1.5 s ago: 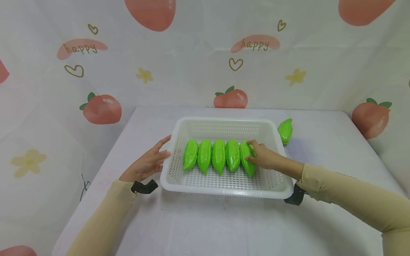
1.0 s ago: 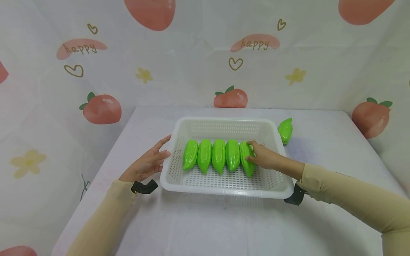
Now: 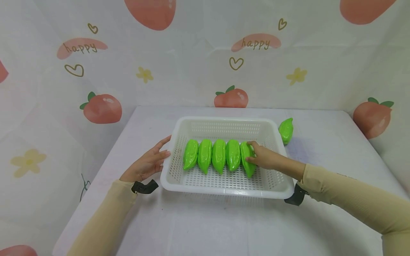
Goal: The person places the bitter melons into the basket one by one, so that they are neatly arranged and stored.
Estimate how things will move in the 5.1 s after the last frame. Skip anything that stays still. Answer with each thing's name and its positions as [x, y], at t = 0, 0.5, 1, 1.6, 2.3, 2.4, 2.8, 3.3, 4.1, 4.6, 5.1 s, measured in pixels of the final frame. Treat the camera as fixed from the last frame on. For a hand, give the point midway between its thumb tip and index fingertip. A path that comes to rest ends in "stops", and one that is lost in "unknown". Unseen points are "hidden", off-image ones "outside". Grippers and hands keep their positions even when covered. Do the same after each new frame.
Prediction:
right hand: [246, 151] [246, 151] [246, 150] [246, 147] [244, 145] [244, 145] [243, 144] [241, 145] [249, 146] [266, 135] [284, 118]

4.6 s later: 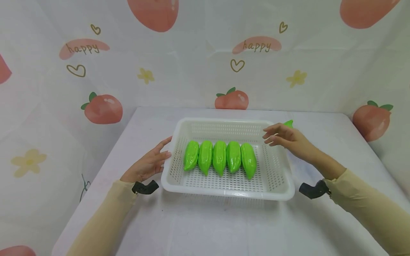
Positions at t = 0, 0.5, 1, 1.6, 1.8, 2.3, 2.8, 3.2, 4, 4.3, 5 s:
green bitter melon: [288, 125] [288, 125] [288, 125] [286, 132] [286, 132] [287, 131] [287, 130] [287, 130] [292, 129] [295, 129] [299, 122]
right hand: [267, 136] [285, 120] [291, 122] [289, 134] [290, 134] [299, 133] [299, 132] [294, 134] [301, 128] [304, 126] [310, 118]

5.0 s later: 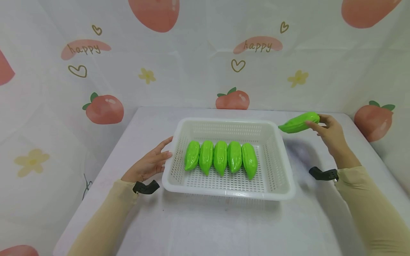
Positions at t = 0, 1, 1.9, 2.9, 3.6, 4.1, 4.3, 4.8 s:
green bitter melon: [300, 122] [281, 124] [269, 149] [265, 154] [263, 159] stops
right hand: [311, 118] [294, 115] [272, 137] [264, 144] [264, 148] [263, 153] stops

